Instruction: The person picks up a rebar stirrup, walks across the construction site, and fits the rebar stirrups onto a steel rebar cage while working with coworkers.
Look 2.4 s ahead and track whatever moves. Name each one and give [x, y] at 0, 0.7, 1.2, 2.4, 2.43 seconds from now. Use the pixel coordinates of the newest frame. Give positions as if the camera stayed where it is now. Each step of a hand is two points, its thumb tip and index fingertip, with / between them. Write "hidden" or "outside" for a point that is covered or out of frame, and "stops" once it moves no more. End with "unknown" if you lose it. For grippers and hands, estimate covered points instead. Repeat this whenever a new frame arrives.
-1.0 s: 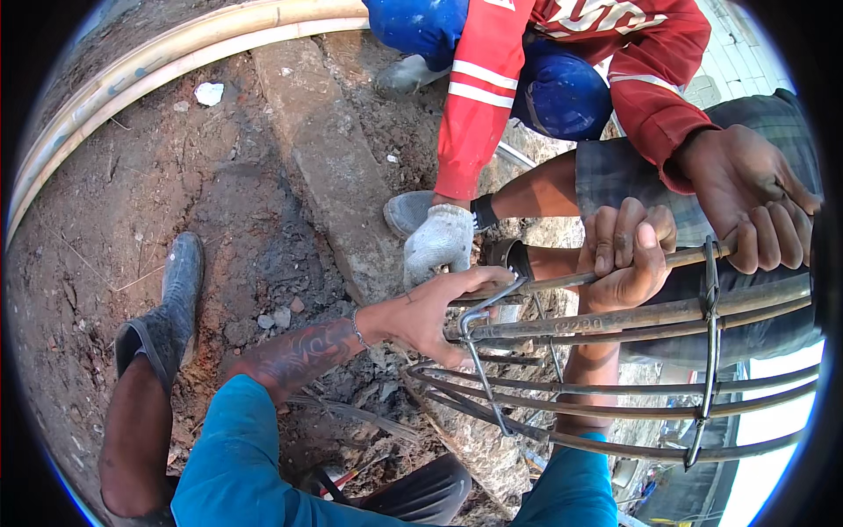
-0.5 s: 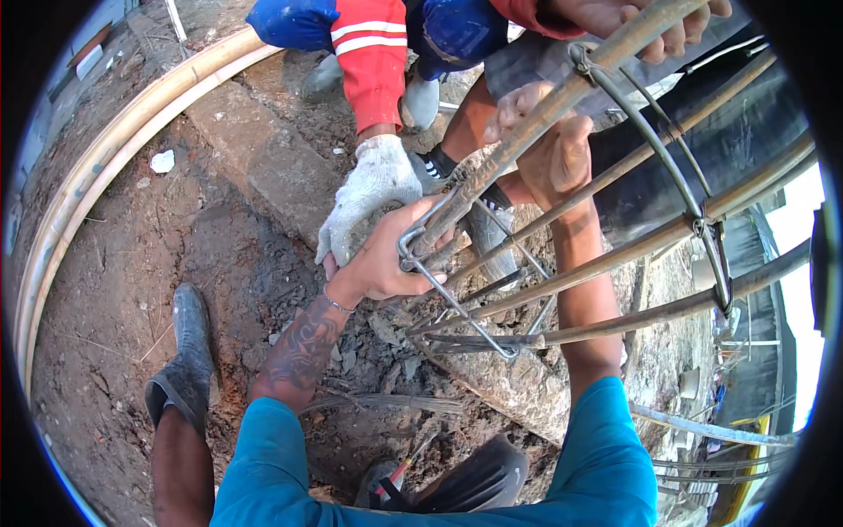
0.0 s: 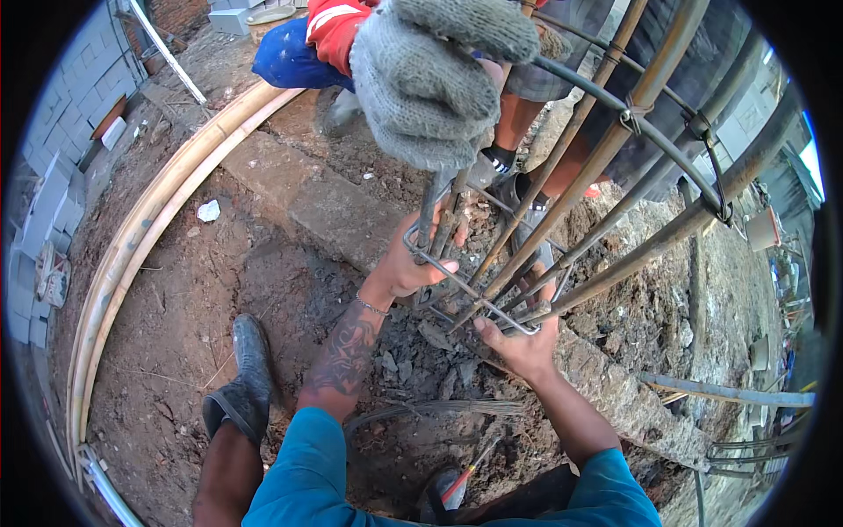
steel rebar cage: [573, 178] [578, 196] [590, 212] stops
left hand: [459, 268]/[466, 199] [446, 275]/[441, 211] [448, 291]/[469, 216] [459, 283]/[475, 212] [462, 282]/[477, 210]
right hand: [483, 331]/[531, 264] [478, 311]/[528, 261] [498, 310]/[541, 266] stops

